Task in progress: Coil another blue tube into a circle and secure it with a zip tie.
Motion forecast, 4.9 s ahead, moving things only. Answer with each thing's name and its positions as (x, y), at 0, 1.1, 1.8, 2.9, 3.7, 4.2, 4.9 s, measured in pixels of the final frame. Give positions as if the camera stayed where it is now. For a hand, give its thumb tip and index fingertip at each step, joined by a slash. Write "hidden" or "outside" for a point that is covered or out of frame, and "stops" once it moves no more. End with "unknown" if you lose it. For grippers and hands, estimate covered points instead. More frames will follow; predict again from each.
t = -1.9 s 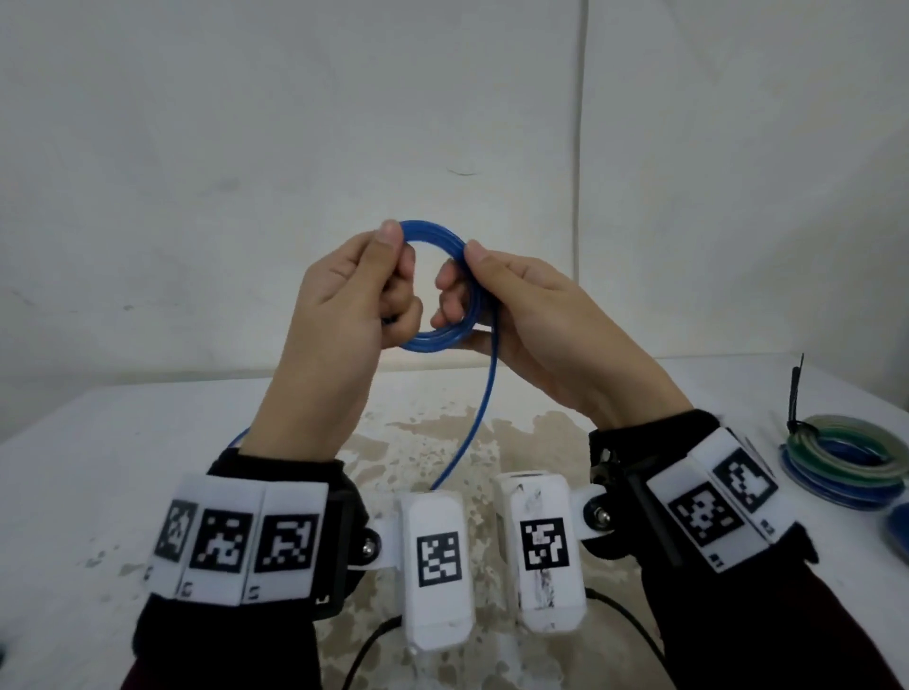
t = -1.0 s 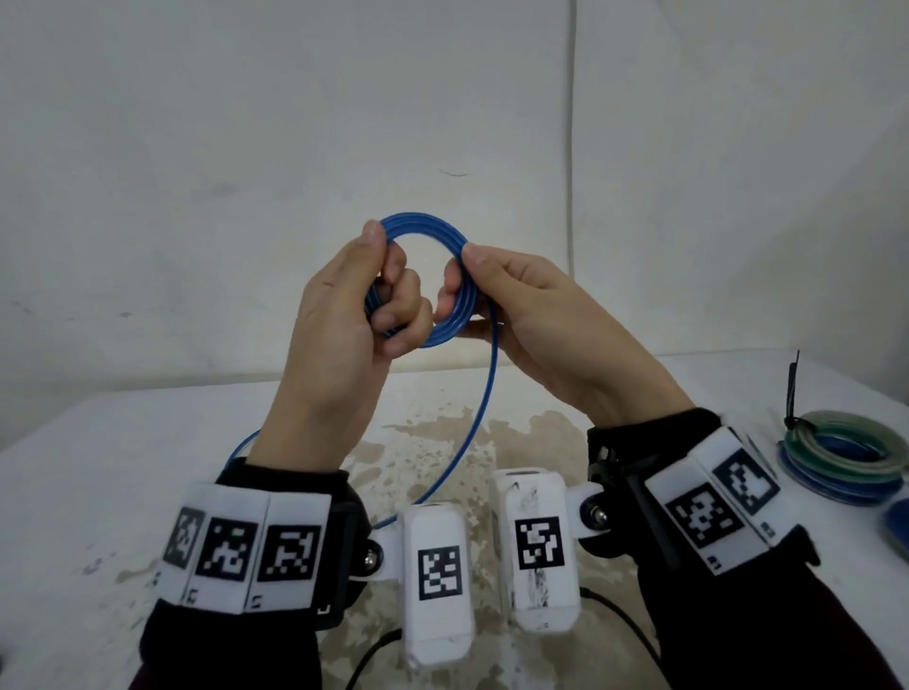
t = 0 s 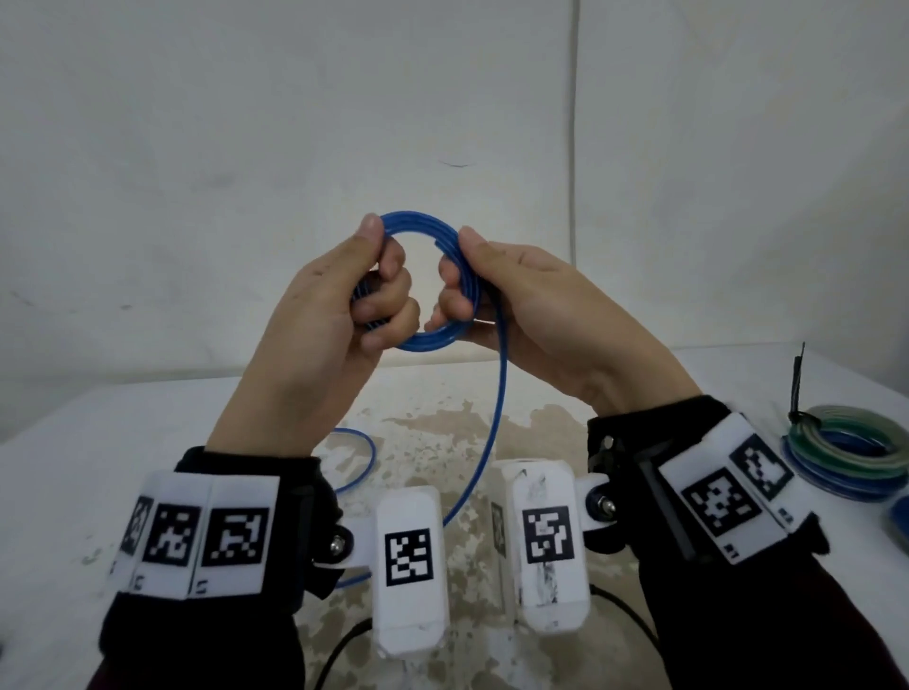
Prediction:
blue tube: (416, 282) (433, 318) (413, 290) (430, 307) (419, 317) (430, 325) (422, 281)
left hand: (379, 220)/(390, 282) (429, 273)/(438, 312) (405, 235)/(413, 285) (410, 265)/(421, 302) (398, 241)/(399, 313) (412, 255)/(407, 315) (377, 217)/(396, 279)
right hand: (460, 229)/(445, 282) (453, 243)/(459, 303) (458, 230)/(441, 288) (466, 246)/(443, 300) (445, 252)/(441, 307) (441, 246)/(454, 315) (477, 226)/(456, 275)

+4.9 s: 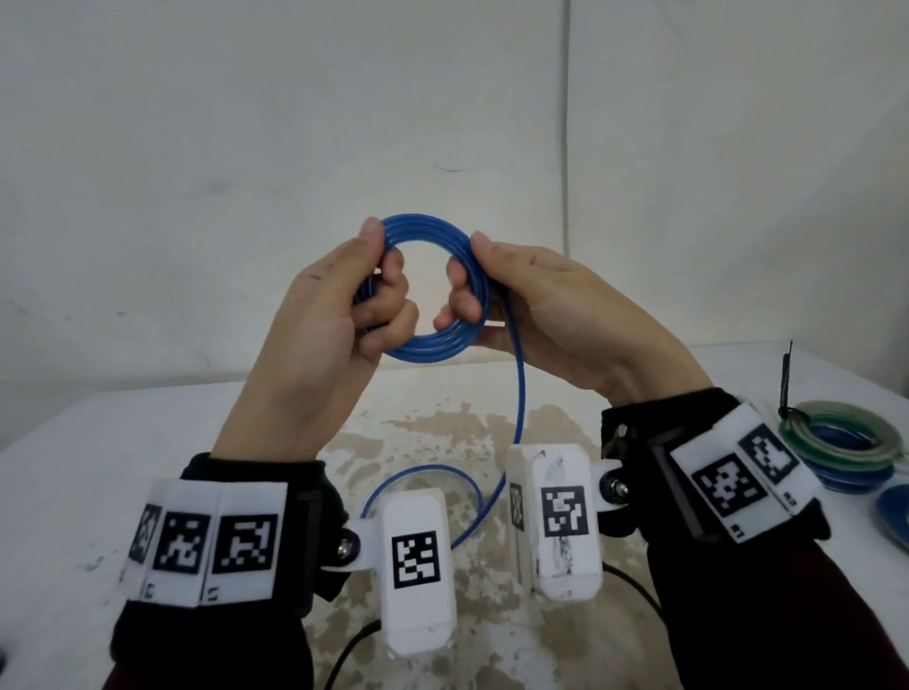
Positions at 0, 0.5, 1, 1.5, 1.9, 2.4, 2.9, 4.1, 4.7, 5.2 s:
blue tube: (422, 287) (439, 307) (425, 316) (431, 328) (438, 348) (453, 296) (469, 269) (407, 285) (403, 319) (385, 297)
left hand: (377, 226)/(397, 286) (404, 244)/(414, 303) (395, 245)/(393, 312) (406, 274)/(415, 322) (426, 279)/(439, 331) (427, 298)/(436, 274) (450, 311)/(461, 286) (366, 226)/(392, 270) (378, 248)/(379, 311) (343, 224)/(358, 289)
right hand: (474, 233)/(454, 281) (464, 236)/(464, 290) (449, 248)/(436, 299) (448, 255)/(451, 312) (434, 265)/(443, 328) (483, 226)/(469, 281) (513, 211)/(489, 264) (460, 235)/(433, 280) (437, 250)/(415, 309) (437, 258)/(401, 297)

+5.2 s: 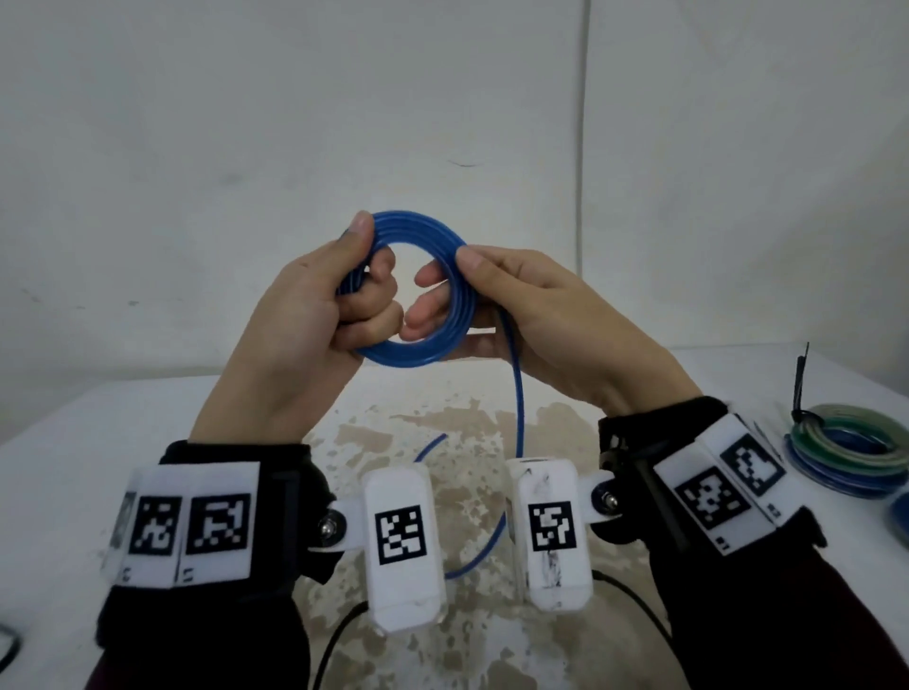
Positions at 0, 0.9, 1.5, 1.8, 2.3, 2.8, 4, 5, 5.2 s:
blue tube: (406, 289) (395, 272) (390, 274) (382, 270) (379, 266) (383, 267) (465, 293) (467, 321) (466, 341)
left hand: (367, 214)/(381, 280) (338, 200)/(354, 262) (343, 211)/(359, 268) (337, 212)/(352, 268) (311, 201)/(330, 270) (312, 202)/(343, 263) (417, 231)/(435, 281) (431, 254)/(437, 310) (438, 283)/(441, 329)
right hand: (459, 250)/(422, 289) (448, 318)/(421, 291) (439, 301)/(419, 298) (449, 254)/(413, 300) (454, 265)/(405, 290) (452, 269)/(406, 294) (498, 231)/(453, 283) (490, 239)/(483, 288) (473, 256)/(478, 306)

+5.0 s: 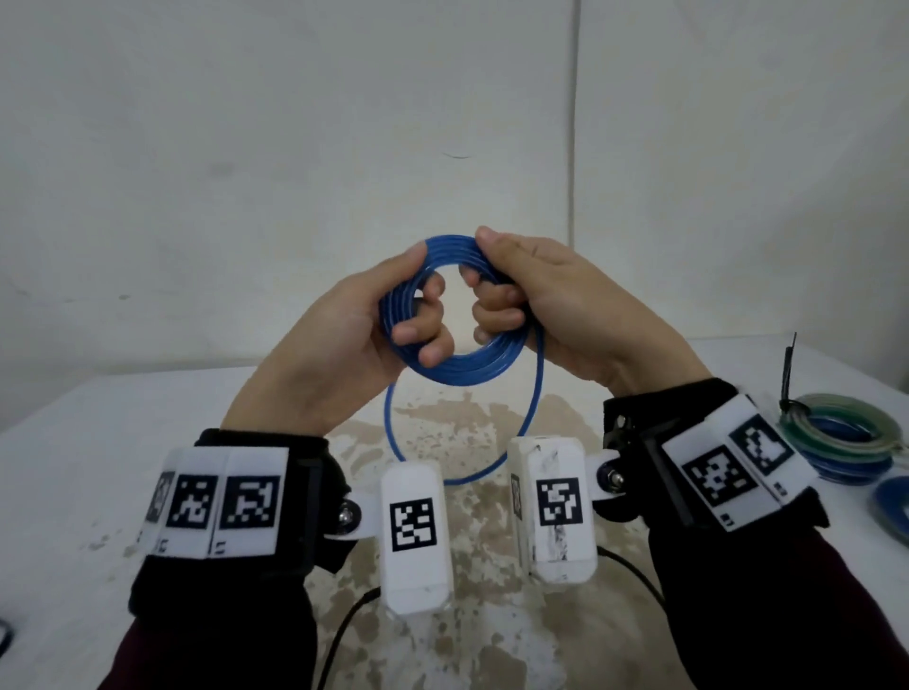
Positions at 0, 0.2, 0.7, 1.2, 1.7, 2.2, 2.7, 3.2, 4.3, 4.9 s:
blue tube: (456, 310) (455, 330) (430, 260) (419, 250) (458, 293) (449, 333) (416, 283) (449, 315) (431, 254) (429, 308)
left hand: (420, 243)/(426, 299) (427, 272)/(430, 318) (365, 206)/(398, 245) (358, 206)/(388, 245) (426, 269)/(443, 270) (440, 280)/(444, 315) (372, 223)/(394, 262) (413, 273)/(439, 304) (370, 216)/(395, 265) (394, 233)/(397, 296)
right hand: (479, 228)/(472, 277) (462, 246)/(467, 295) (490, 221)/(441, 262) (472, 225)/(436, 255) (485, 232)/(470, 275) (465, 257)/(463, 280) (471, 260)/(433, 290) (468, 249)/(460, 295) (490, 224)/(454, 247) (463, 249)/(430, 280)

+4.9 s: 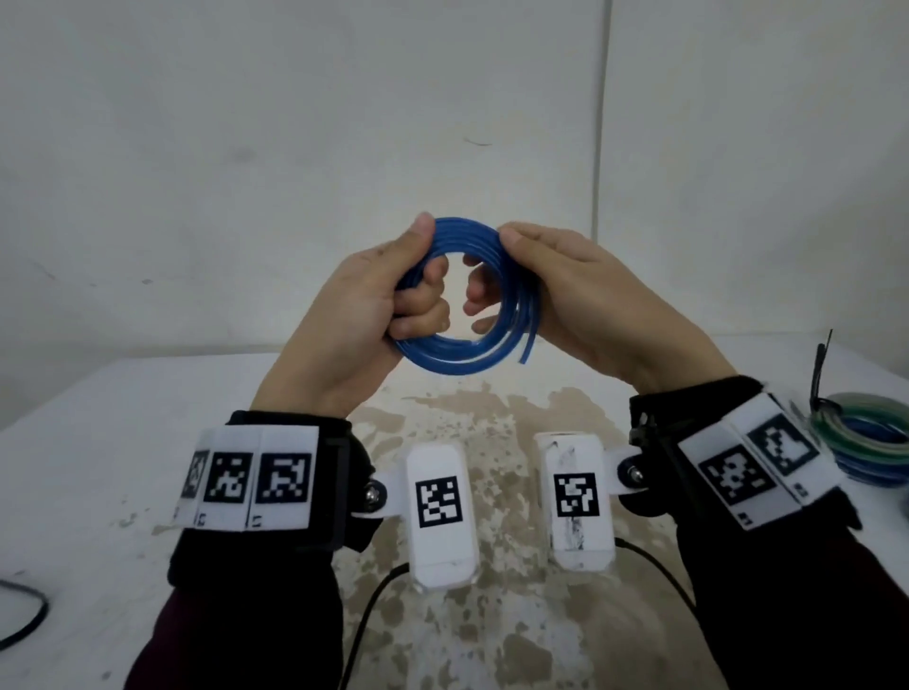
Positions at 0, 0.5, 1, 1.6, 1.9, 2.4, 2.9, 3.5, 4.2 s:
blue tube: (463, 296) (463, 249) (476, 304) (470, 285) (465, 302) (282, 411) (350, 388) (344, 356) (304, 434)
left hand: (431, 218)/(433, 283) (407, 198)/(436, 248) (454, 245)/(475, 279) (443, 228)/(470, 255) (418, 252)/(464, 280) (251, 324)/(287, 368) (328, 305)/(339, 344) (308, 274)/(319, 323) (226, 358)/(286, 409)
right hand: (498, 236)/(464, 267) (528, 211)/(501, 247) (509, 217)/(495, 268) (513, 220)/(491, 264) (495, 228)/(484, 276) (316, 308)/(303, 369) (419, 283)/(384, 339) (415, 309)/(374, 346) (341, 361)/(320, 410)

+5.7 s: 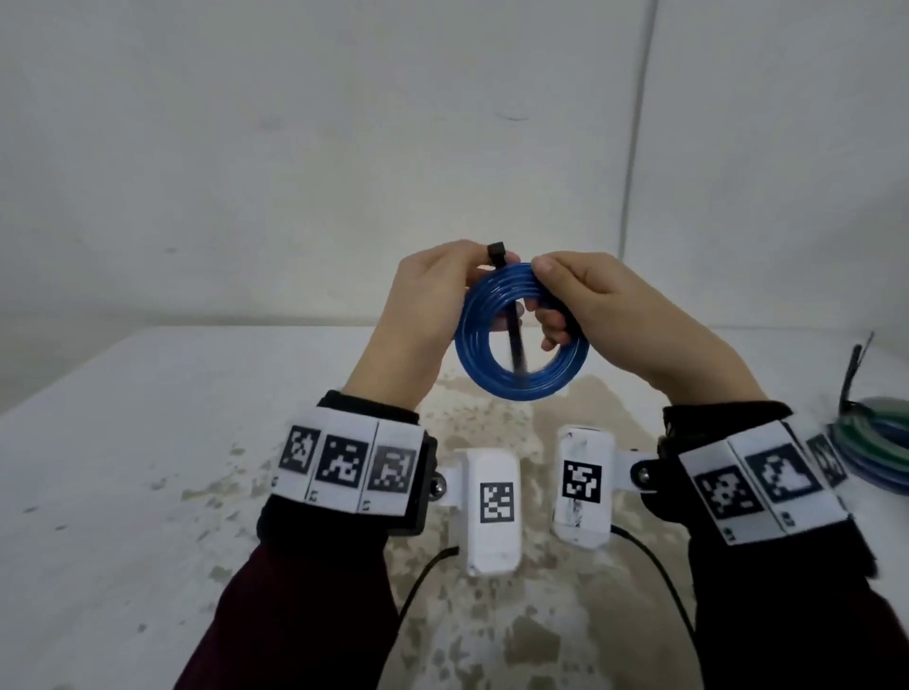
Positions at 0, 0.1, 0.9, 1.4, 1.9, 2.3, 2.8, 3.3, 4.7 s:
blue tube: (521, 331) (520, 331) (463, 333) (458, 322) (463, 324) (464, 323) (474, 358) (483, 356) (516, 344)
black zip tie: (513, 316) (515, 304) (448, 278) (464, 270) (470, 272) (492, 261) (525, 288) (528, 266) (574, 241)
left hand: (487, 253)/(512, 268) (488, 264)/(516, 273) (448, 254)/(466, 260) (453, 236)/(464, 229) (454, 241)/(467, 236) (475, 241)/(487, 241) (506, 280)/(524, 286) (505, 272)/(529, 288) (503, 280)/(509, 320)
right hand: (534, 256)/(527, 306) (534, 255)/(527, 304) (449, 298)/(451, 277) (477, 262)/(477, 312) (478, 261)/(477, 310) (495, 241)/(497, 293) (527, 243)/(536, 250) (521, 246)/(526, 270) (567, 220)/(577, 237)

